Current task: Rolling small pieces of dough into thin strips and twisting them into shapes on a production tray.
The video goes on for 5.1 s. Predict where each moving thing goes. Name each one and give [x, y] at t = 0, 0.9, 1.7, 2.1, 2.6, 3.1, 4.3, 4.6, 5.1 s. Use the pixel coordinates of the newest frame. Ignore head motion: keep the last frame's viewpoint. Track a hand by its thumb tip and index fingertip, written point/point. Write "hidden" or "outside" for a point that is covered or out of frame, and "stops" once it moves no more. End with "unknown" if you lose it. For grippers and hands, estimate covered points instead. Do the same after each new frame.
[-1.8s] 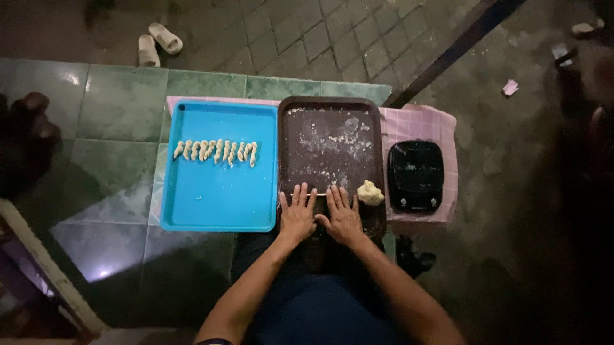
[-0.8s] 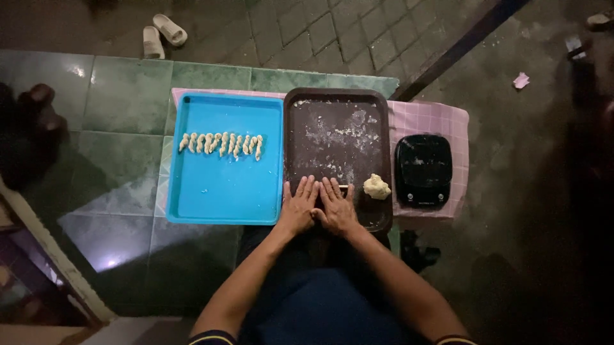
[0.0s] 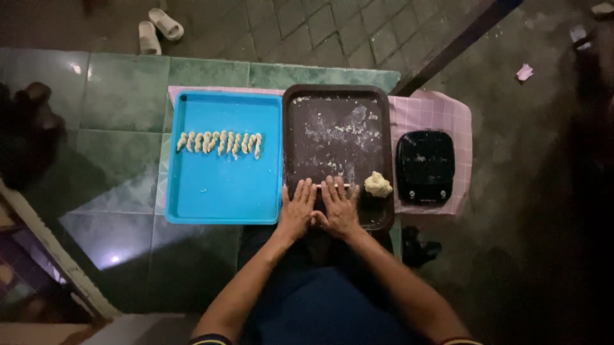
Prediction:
right hand: [311, 213]/[322, 184] [309, 207]/[320, 183] [307, 216]/[316, 186] [308, 214]/[317, 185] [309, 212]/[320, 182] [311, 211]/[323, 181] [318, 204]/[326, 178] [317, 201]/[329, 173] [321, 204]/[334, 176]

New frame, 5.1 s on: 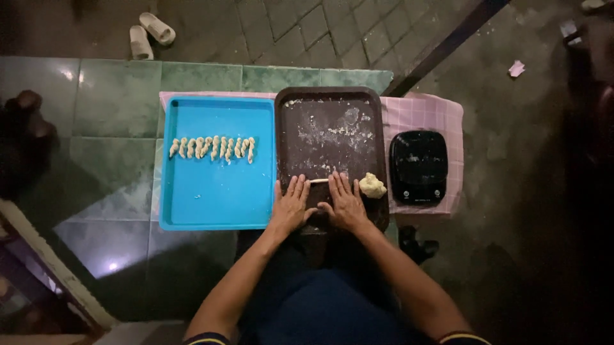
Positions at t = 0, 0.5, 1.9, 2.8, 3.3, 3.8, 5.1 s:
thin dough strip: [318, 180] [308, 186] [311, 180] [331, 184] [336, 182] [337, 180] [333, 186]
left hand: [314, 212]/[307, 182] [303, 203]/[299, 184] [310, 186]/[307, 180] [332, 192]/[338, 175] [336, 192]/[338, 175] [341, 187]/[336, 171] [330, 191]/[340, 174]
right hand: [318, 206]/[330, 178] [335, 217]/[346, 195] [333, 214]/[341, 196] [339, 188]/[341, 176] [340, 187]/[340, 180] [331, 189]/[340, 178] [331, 193]/[334, 181]

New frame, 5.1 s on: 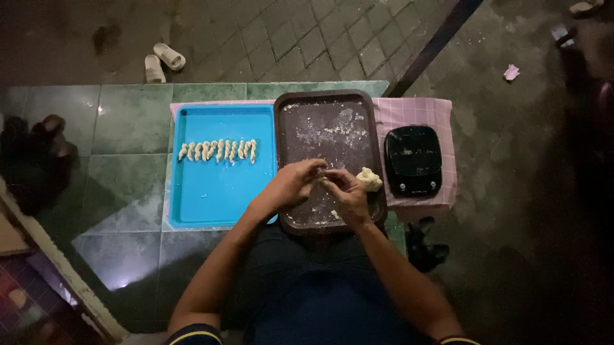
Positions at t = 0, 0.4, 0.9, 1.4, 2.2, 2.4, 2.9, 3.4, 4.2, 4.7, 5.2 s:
left hand: [318, 179]/[327, 163] [321, 181]/[323, 169] [321, 179]/[320, 167] [321, 178]/[320, 167] [320, 176]/[317, 167] [320, 176]/[317, 167] [319, 172]/[314, 165] [317, 172]/[313, 165] [312, 169]/[306, 164] [313, 171]/[306, 159] [313, 179]/[306, 165]
right hand: [320, 181]/[322, 171] [324, 180]/[323, 174] [317, 186]/[321, 173] [324, 180]/[322, 174] [317, 184]/[317, 177] [323, 183]/[325, 176] [311, 191]/[321, 175] [318, 184]/[317, 177] [314, 186]/[320, 175] [323, 181]/[325, 176] [330, 178]/[320, 191]

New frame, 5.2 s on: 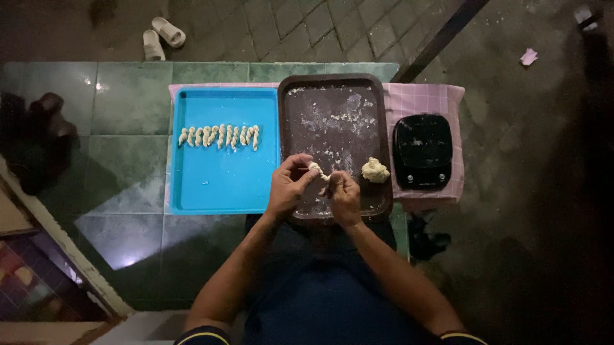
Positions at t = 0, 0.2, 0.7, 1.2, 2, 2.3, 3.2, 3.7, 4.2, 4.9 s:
thin dough strip: [319, 172] [319, 175] [316, 180] [298, 195] [262, 149] [252, 132] [258, 129] stops
large dough lump: [375, 171] [375, 171] [375, 171] [375, 171] [375, 171] [375, 171] [375, 171] [381, 166] [385, 164] [326, 196]
left hand: [319, 172]/[311, 157] [317, 173]/[309, 159] [316, 186]/[312, 162] [302, 202]/[301, 184] [273, 159]/[272, 158] [262, 152]/[262, 152] [273, 167]/[268, 165] [271, 315]/[299, 294] [334, 252]/[333, 232] [337, 203]/[334, 193]
right hand: [336, 171]/[325, 184] [336, 172]/[324, 187] [328, 180]/[318, 170] [303, 200]/[307, 190] [268, 148]/[268, 141] [265, 133]/[266, 130] [299, 175]/[298, 169] [378, 181]/[390, 164] [386, 170]/[391, 165] [335, 215]/[335, 197]

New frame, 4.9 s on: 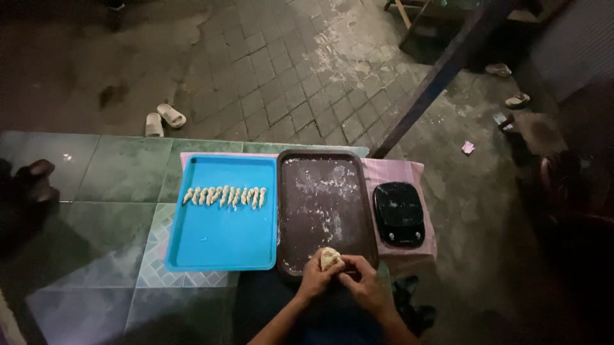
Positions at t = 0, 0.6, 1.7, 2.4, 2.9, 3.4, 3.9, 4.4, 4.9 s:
large dough lump: [330, 259] [333, 253] [338, 247] [356, 235] stops
small dough piece: hidden hidden [361, 264] [397, 228] [400, 215] stops
left hand: [340, 266]/[336, 257] [342, 256]/[338, 246] [339, 241]/[342, 242] [356, 244]/[349, 231] [322, 266]/[318, 258] [341, 259]/[336, 245] [354, 248]/[356, 234] [354, 244]/[352, 233] [354, 254]/[349, 232]
right hand: [341, 277]/[340, 259] [342, 263]/[341, 260] [358, 267]/[357, 265] [394, 229]/[399, 224] [401, 218]/[408, 211] [366, 233]/[359, 225] [362, 242]/[358, 236] [384, 226]/[385, 224] [399, 218]/[403, 211]

